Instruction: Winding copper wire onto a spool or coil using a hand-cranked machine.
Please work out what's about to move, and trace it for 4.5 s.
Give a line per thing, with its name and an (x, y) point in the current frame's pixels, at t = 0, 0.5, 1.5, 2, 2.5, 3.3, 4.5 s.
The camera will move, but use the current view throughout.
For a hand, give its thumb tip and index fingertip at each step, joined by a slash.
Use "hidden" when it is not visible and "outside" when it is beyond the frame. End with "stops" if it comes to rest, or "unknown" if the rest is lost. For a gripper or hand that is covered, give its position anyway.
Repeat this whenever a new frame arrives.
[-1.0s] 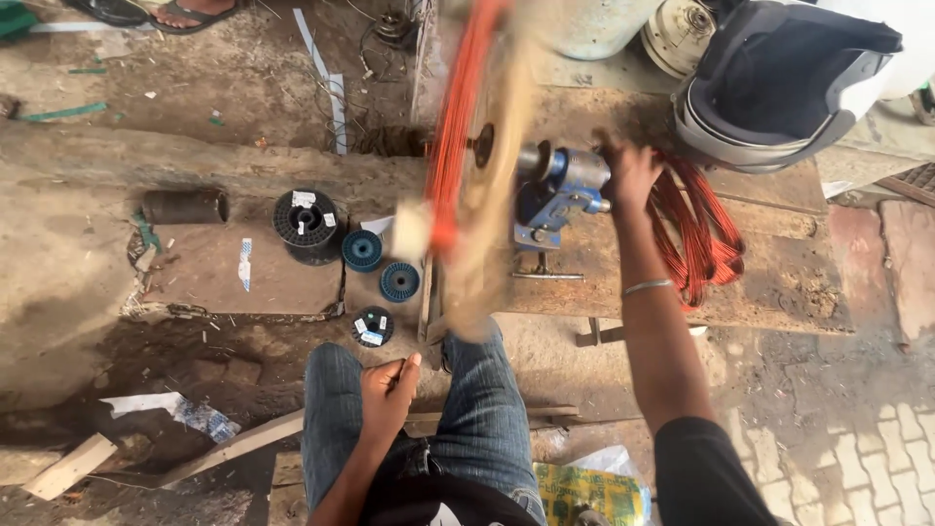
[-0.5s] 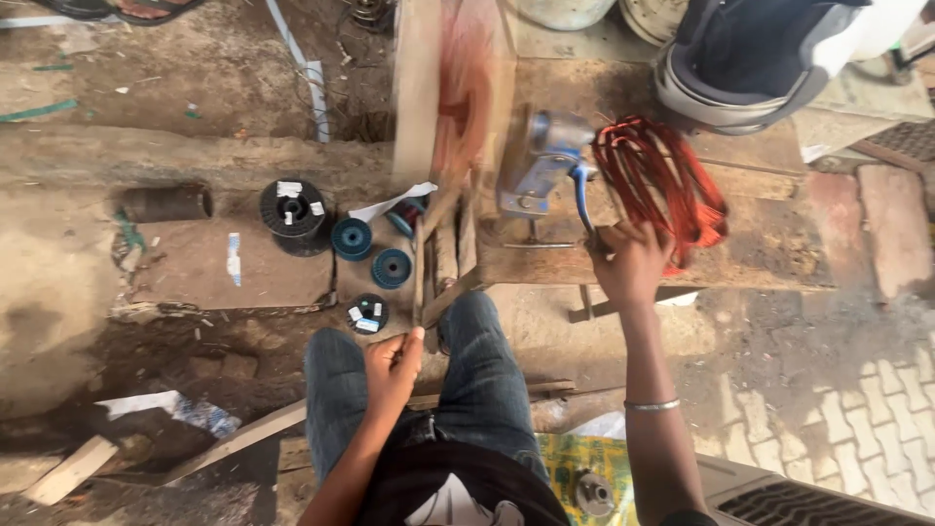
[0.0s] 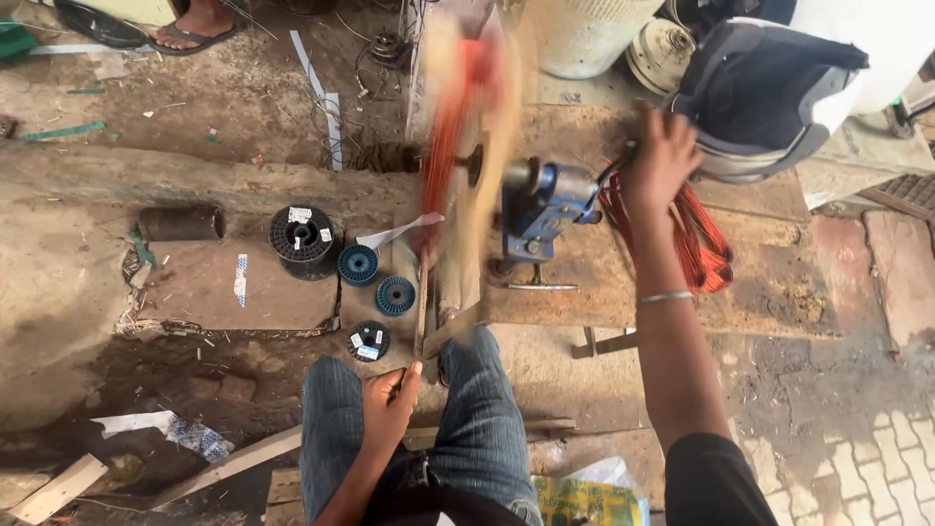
blue crank handle: (614, 168) (574, 232) (587, 219) (604, 239) (600, 171) (628, 230) (592, 242)
wooden winding frame: (485, 153) (471, 167) (487, 167) (477, 155) (480, 155) (489, 169) (496, 153)
copper wire coil: (447, 139) (438, 153) (452, 137) (463, 118) (446, 133) (454, 139) (448, 131)
left hand: (417, 366)/(413, 399) (418, 366)/(413, 400) (414, 364)/(409, 400) (414, 364)/(412, 401) (411, 360)/(411, 401) (413, 364)/(410, 406) (429, 298)/(426, 336)
right hand: (628, 133)/(638, 106) (558, 262)/(570, 258) (562, 233)/(578, 203) (617, 244)/(630, 251) (613, 172)/(608, 143) (633, 215)/(651, 209) (591, 230)/(598, 224)

